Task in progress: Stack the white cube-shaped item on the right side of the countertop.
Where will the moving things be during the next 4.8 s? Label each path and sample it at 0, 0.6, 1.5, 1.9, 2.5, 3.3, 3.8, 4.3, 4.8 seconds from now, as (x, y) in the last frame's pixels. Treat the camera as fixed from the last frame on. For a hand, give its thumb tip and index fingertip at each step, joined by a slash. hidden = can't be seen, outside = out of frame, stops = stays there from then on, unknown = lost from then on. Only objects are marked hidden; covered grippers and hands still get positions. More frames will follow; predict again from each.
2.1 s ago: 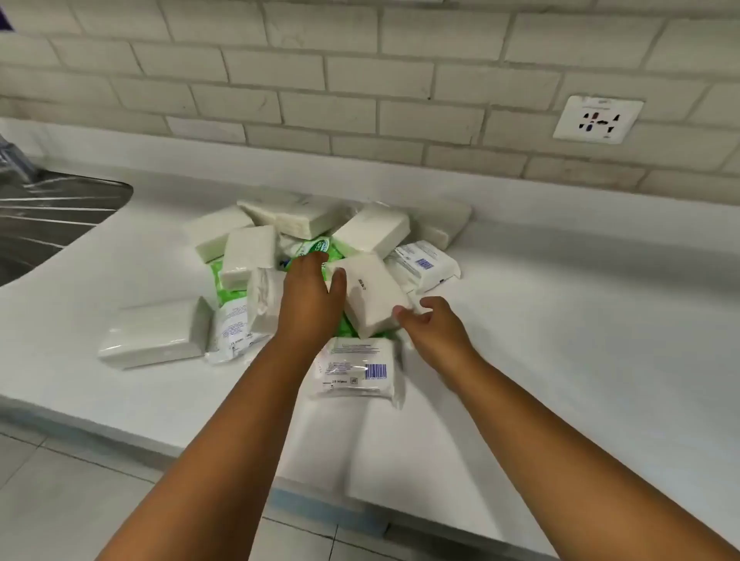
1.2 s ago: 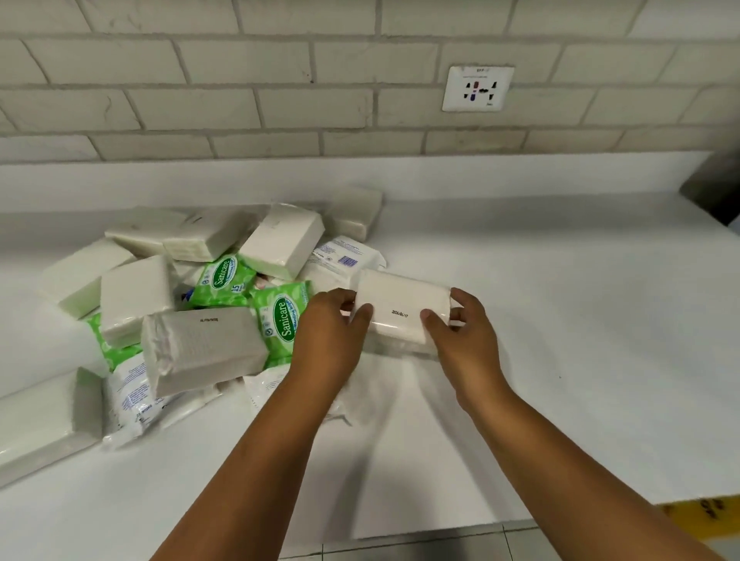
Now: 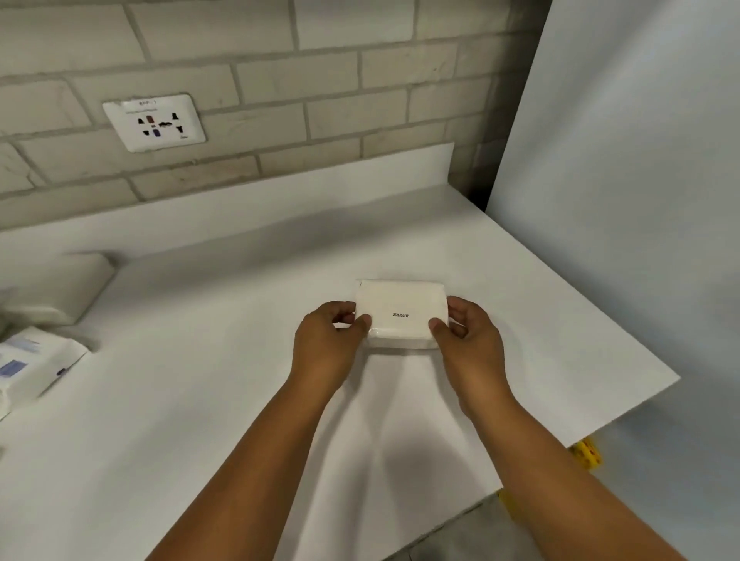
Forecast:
white wrapped tissue pack: (400, 312) (432, 230) (418, 189) stops
white wrapped tissue pack: outside outside outside outside outside outside outside outside (152, 260)
left hand: (365, 311)/(356, 302) (402, 230)/(401, 230) (399, 191)/(397, 192) (398, 189)/(394, 193) (302, 206)/(298, 215) outside outside outside (122, 269)/(114, 263)
right hand: (436, 319)/(443, 297) (461, 231)/(463, 218) (436, 184)/(434, 174) (434, 185)/(432, 176) (329, 212)/(330, 198) outside/(8, 303) outside outside (186, 252)/(193, 245)

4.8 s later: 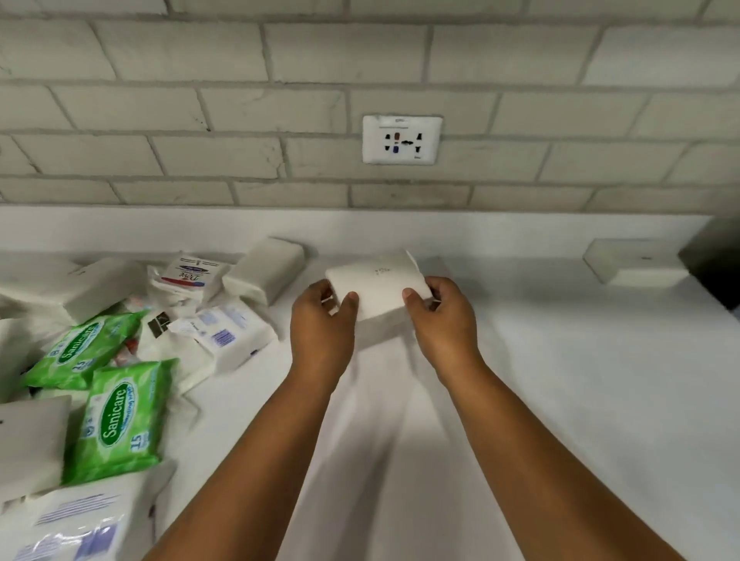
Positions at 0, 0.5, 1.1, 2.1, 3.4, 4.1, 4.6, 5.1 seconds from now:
white wrapped tissue pack: (377, 286) (629, 292) (668, 242) (659, 247) stops
white wrapped tissue pack: (265, 270) (265, 270) (265, 270) (265, 270) (276, 265) (300, 255) (437, 244) (672, 234)
left hand: (352, 288)/(345, 279) (592, 297)/(601, 294) (637, 238)/(625, 228) (629, 223)/(610, 223) (242, 264)/(226, 272) (263, 252)/(253, 243) (406, 236)/(398, 235) (635, 235)/(648, 219)
right hand: (409, 285)/(416, 280) (671, 296)/(671, 291) (718, 247)/(702, 250) (683, 232)/(685, 221) (289, 248)/(305, 234) (322, 247)/(325, 249) (469, 245)/(479, 248) (734, 241)/outside

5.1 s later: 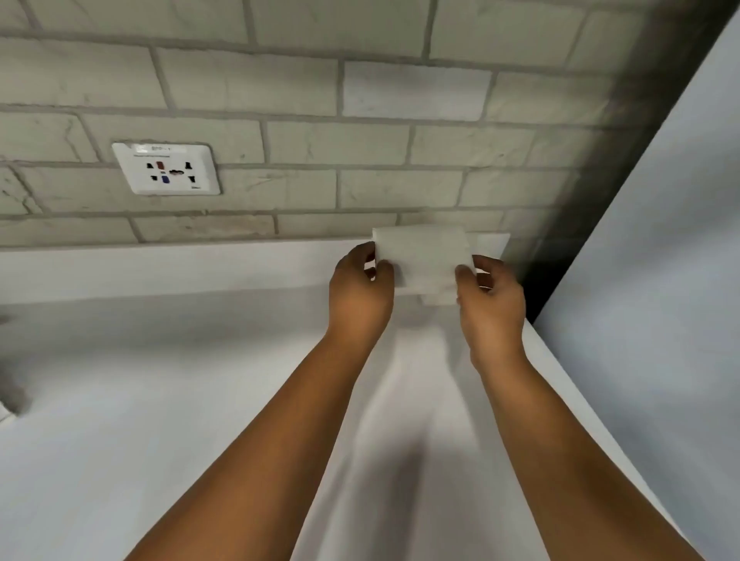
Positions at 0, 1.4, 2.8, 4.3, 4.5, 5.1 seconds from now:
white wrapped tissue pack: (422, 258) (462, 241) hidden hidden (461, 239) (461, 239)
white wrapped tissue pack: outside outside outside outside outside (401, 394)
left hand: (380, 262)/(392, 246) (439, 225)/(424, 224) outside outside outside (357, 384)/(360, 370)
right hand: (463, 263)/(466, 255) (506, 232)/(509, 238) outside outside outside (446, 391)/(445, 393)

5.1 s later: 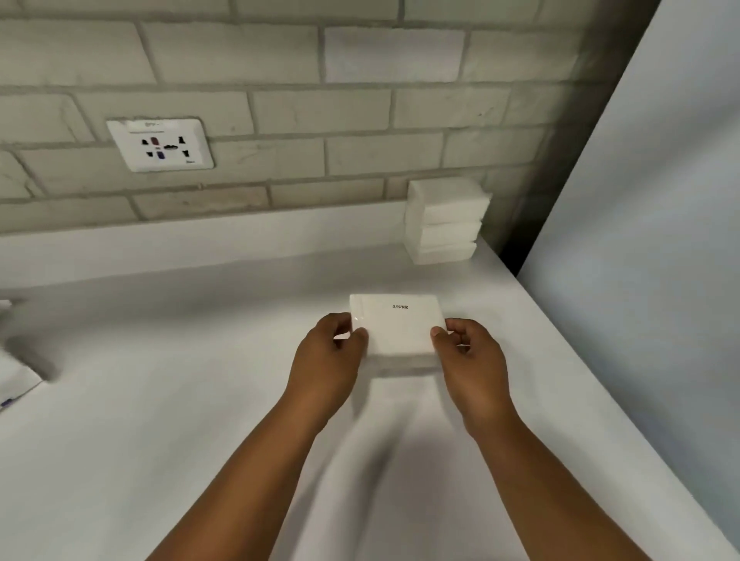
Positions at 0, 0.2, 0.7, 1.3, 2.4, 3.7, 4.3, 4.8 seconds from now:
white wrapped tissue pack: (398, 330) (454, 299) (467, 270) (461, 269) (454, 282) stops
left hand: (358, 325)/(360, 314) (417, 297)/(419, 288) (441, 272)/(433, 267) (437, 271)/(428, 268) (283, 294)/(272, 295) outside outside outside
right hand: (437, 326)/(436, 325) (491, 296)/(491, 292) (500, 264)/(500, 260) (492, 262)/(492, 259) (313, 302)/(320, 288) outside outside outside

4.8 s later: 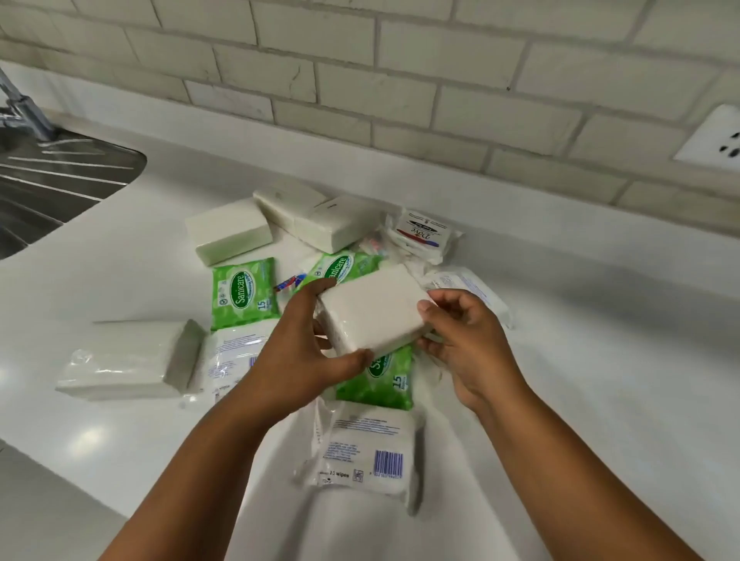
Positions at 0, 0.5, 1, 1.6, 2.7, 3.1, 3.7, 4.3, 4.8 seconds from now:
white wrapped tissue pack: (375, 310) (623, 367) outside outside outside stops
left hand: (375, 359)/(343, 280) (611, 376)/(567, 345) outside outside outside outside (479, 269)/(475, 278) (318, 211)/(288, 219) (324, 217)/(304, 222)
right hand: (421, 304)/(425, 296) (696, 386)/(692, 379) outside outside outside outside (518, 305)/(521, 295) (360, 202)/(371, 192) (355, 201)/(371, 204)

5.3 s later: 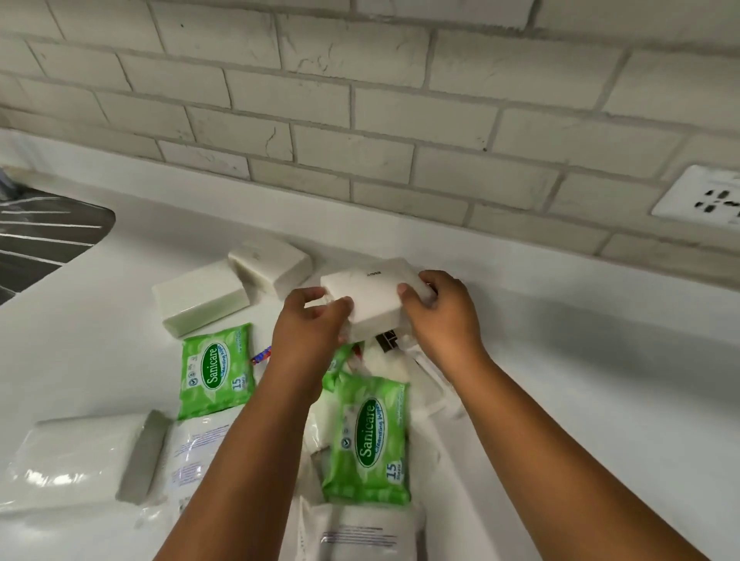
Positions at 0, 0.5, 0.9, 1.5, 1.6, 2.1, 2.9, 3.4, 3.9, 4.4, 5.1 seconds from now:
white wrapped tissue pack: (372, 296) (656, 390) outside outside outside outside outside hidden hidden hidden hidden
white wrapped tissue pack: (83, 460) (83, 460) (83, 460) (83, 460) (83, 460) (83, 460) (83, 460) (83, 460) (83, 460) (105, 452) (162, 401)
left hand: (347, 297)/(330, 289) (581, 369)/(553, 347) outside outside outside outside outside (537, 366)/(536, 379) (186, 344)/(191, 352) (29, 454)/outside (73, 428)/(74, 412)
right hand: (402, 284)/(410, 279) (654, 375)/(656, 365) outside outside outside outside outside (587, 409)/(579, 373) (245, 388)/(259, 361) (119, 458)/(155, 450) (196, 403)/(203, 374)

